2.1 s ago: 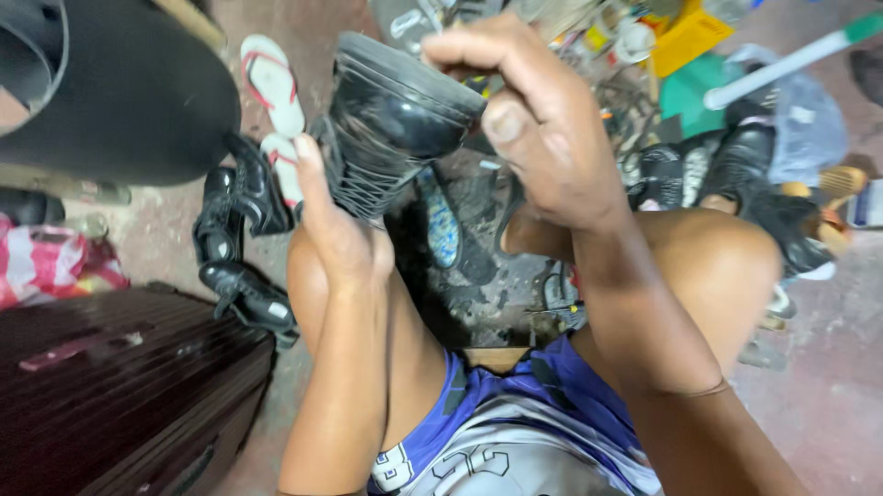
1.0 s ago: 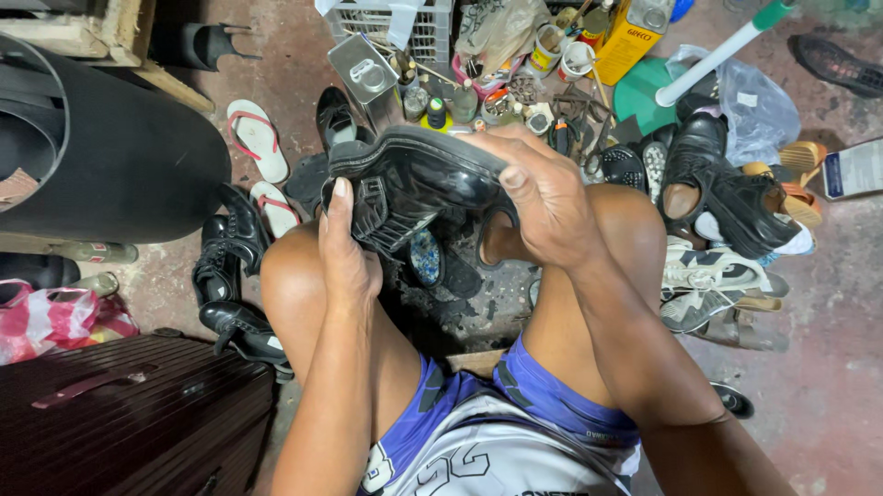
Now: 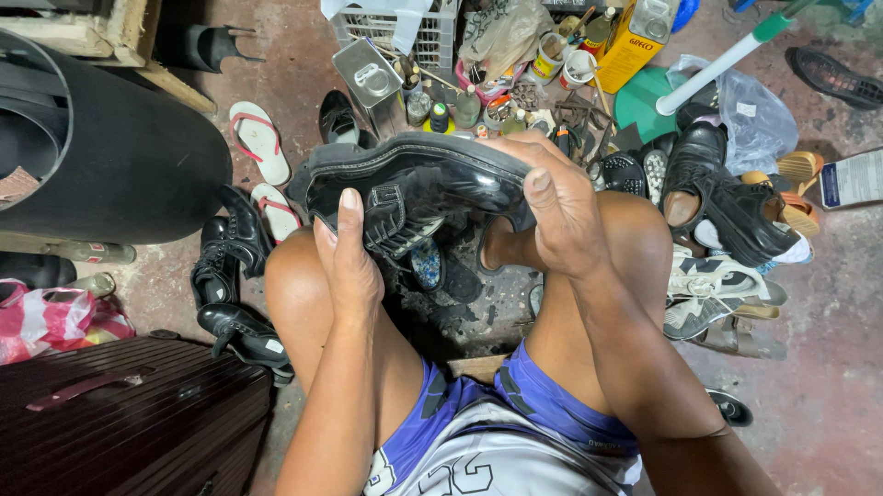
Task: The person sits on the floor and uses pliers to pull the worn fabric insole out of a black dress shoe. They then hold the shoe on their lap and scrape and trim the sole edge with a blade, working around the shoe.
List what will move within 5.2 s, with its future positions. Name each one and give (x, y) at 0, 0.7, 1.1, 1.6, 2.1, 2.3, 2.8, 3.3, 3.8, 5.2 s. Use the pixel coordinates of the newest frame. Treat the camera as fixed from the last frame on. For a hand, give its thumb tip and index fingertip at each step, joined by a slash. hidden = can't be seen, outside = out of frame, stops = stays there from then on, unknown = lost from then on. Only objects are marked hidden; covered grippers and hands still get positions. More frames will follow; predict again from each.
glossy black lace-up dress shoe: (411, 186) (408, 188) (423, 192) (397, 172) (406, 159) (414, 152) (444, 135) (502, 158) (539, 164) (445, 322)
left hand: (349, 195)/(350, 166) (347, 199)/(331, 171) (365, 197)/(367, 174) (335, 191)/(341, 173) (371, 162)/(388, 140) (382, 157)/(389, 137) (391, 143)/(408, 130) (431, 176)/(477, 169) (330, 210)/(357, 229) (421, 262)/(440, 256)
right hand: (533, 174)/(487, 147) (481, 227)/(480, 155) (471, 205)/(481, 149) (655, 204)/(656, 163) (607, 297)/(602, 300) (582, 285)/(577, 293) (586, 242)/(580, 236) (575, 154)/(569, 51) (674, 74)/(573, 86) (470, 269)/(419, 243)

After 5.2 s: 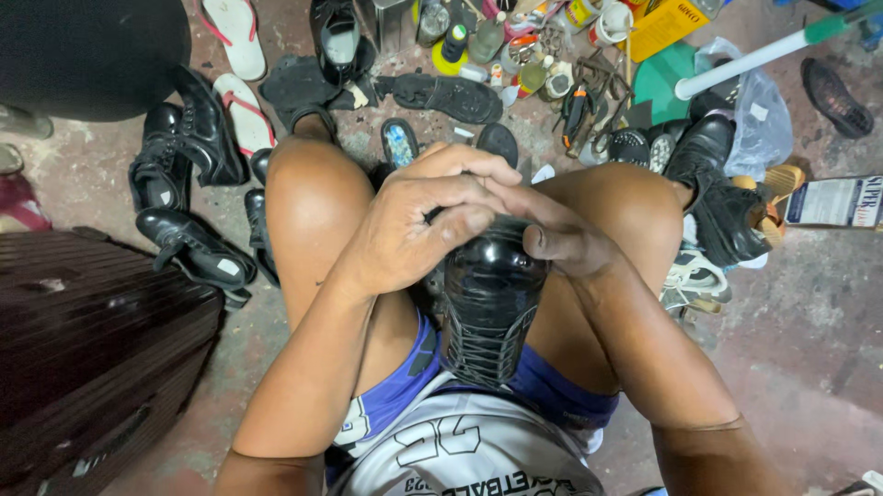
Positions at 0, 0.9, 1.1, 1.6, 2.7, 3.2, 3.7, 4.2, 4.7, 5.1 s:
glossy black lace-up dress shoe: (490, 296) (480, 337) (485, 338) (362, 300) (431, 344) (432, 358) (423, 286) (489, 243) (488, 251) (478, 268)
left hand: (487, 225)/(499, 218) (450, 303)/(459, 238) (488, 332)/(468, 240) (267, 281)/(316, 221) (421, 332)/(453, 256) (431, 337)/(456, 273) (402, 280)/(403, 219) (495, 226)/(472, 182) (486, 237)/(470, 200) (469, 253)/(461, 212)
right hand: (541, 243)/(453, 192) (521, 278)/(461, 266) (525, 279)/(469, 272) (586, 265)/(684, 202) (639, 309)/(619, 270) (618, 351)/(592, 319) (567, 283)/(685, 230) (599, 270)/(704, 207) (603, 277)/(708, 218) (597, 282)/(707, 223)

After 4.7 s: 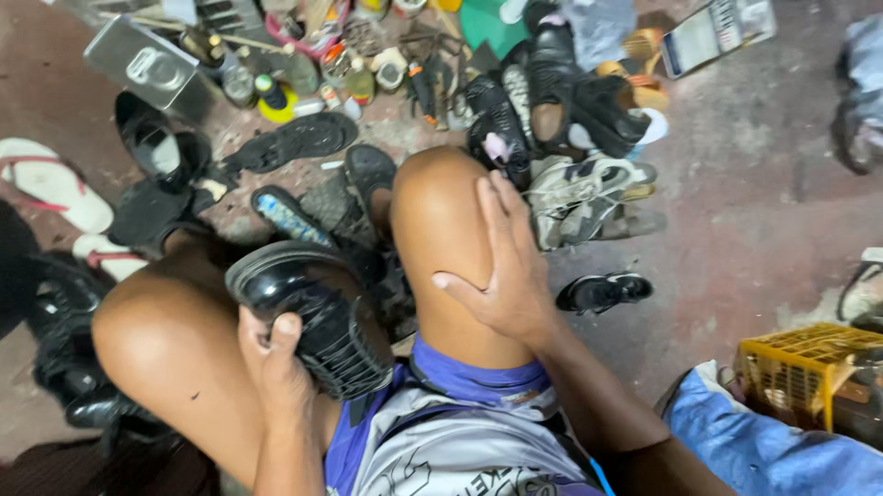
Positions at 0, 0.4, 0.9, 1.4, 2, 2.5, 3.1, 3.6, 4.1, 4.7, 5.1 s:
glossy black lace-up dress shoe: (317, 320) (311, 343) (301, 329) (305, 362) (295, 373) (299, 352) (316, 333) (239, 310) (187, 287) (274, 244) (303, 221)
left hand: (291, 318)/(283, 278) (279, 345)/(274, 297) (272, 333)/(264, 276) (271, 359)/(265, 306) (266, 370)/(262, 304) (276, 347)/(266, 293) (289, 330)/(272, 282) (155, 334)/(181, 281) (105, 302)/(121, 254) (237, 218)/(236, 202) (308, 181)/(307, 190)
right hand: (440, 281)/(490, 182) (433, 290)/(485, 191) (428, 294)/(482, 196) (428, 298)/(477, 203) (560, 425)/(727, 198) (410, 276)/(434, 171) (455, 290)/(480, 197) (517, 256)/(485, 262) (489, 284)/(479, 259) (476, 275)/(470, 254) (454, 207)/(443, 193)

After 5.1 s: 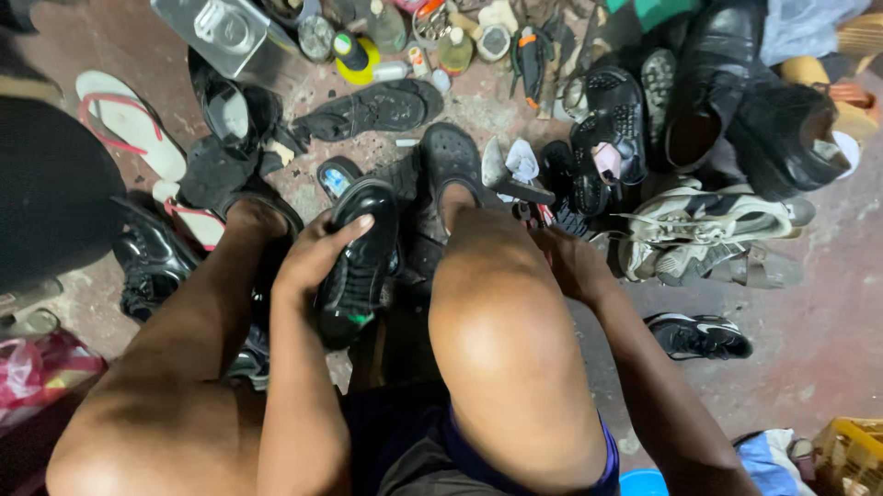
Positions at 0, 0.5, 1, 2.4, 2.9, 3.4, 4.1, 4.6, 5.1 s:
glossy black lace-up dress shoe: (359, 259) (378, 189) (375, 181) (375, 179) stops
wide curved cobbler's knife: (508, 179) (508, 179) (508, 179) (477, 196) (437, 184) (436, 186) (435, 188) (430, 184) (441, 174)
left hand: (370, 219)/(369, 214) (401, 168)/(373, 160) (404, 181)/(361, 144) (408, 177)/(357, 150) (410, 176)/(361, 146) stops
right hand: (535, 252)/(526, 229) (477, 180)/(481, 144) (491, 170)/(486, 136) (443, 159)/(441, 141) (414, 147)/(408, 138) (411, 149)/(405, 140) (410, 151)/(406, 141) (416, 155)/(422, 155) (415, 142)/(425, 163)

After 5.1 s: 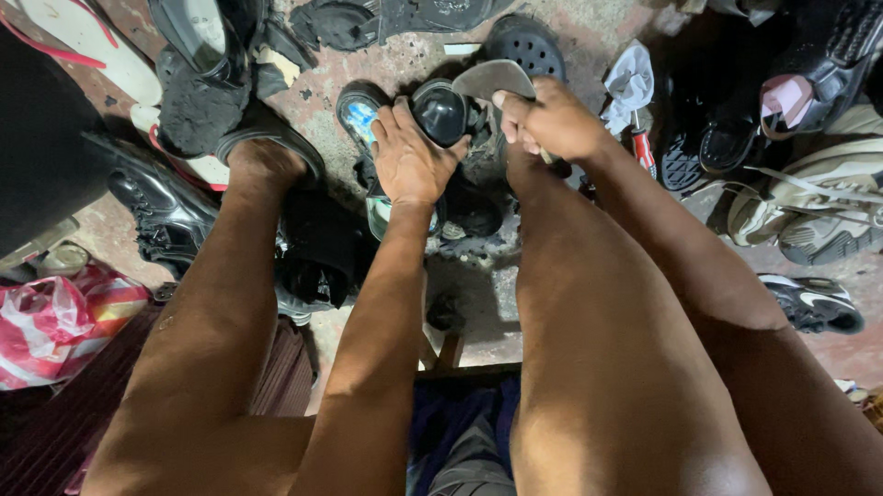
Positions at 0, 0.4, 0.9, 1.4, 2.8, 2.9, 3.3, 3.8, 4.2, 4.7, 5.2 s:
glossy black lace-up dress shoe: (429, 138) (429, 138) (426, 140) (428, 138) (425, 134) (427, 143) (426, 155) stops
wide curved cobbler's knife: (502, 83) (506, 77) (482, 101) (479, 97) (475, 79) (488, 80) (494, 101) (500, 98) (487, 111) stops
left hand: (475, 135)/(401, 86) (474, 136)/(402, 89) (469, 135)/(401, 87) (471, 133)/(403, 87) (461, 144)/(409, 86) (461, 157)/(406, 91) (464, 159)/(405, 88) (464, 155)/(407, 85) stops
right hand: (484, 91)/(498, 126) (488, 83)/(487, 100) (484, 113)/(491, 107) (484, 111)/(491, 99) (468, 91)/(475, 86) (475, 94)/(486, 118) (481, 112)/(507, 145) (497, 114)/(523, 145) (486, 122)/(488, 110) stops

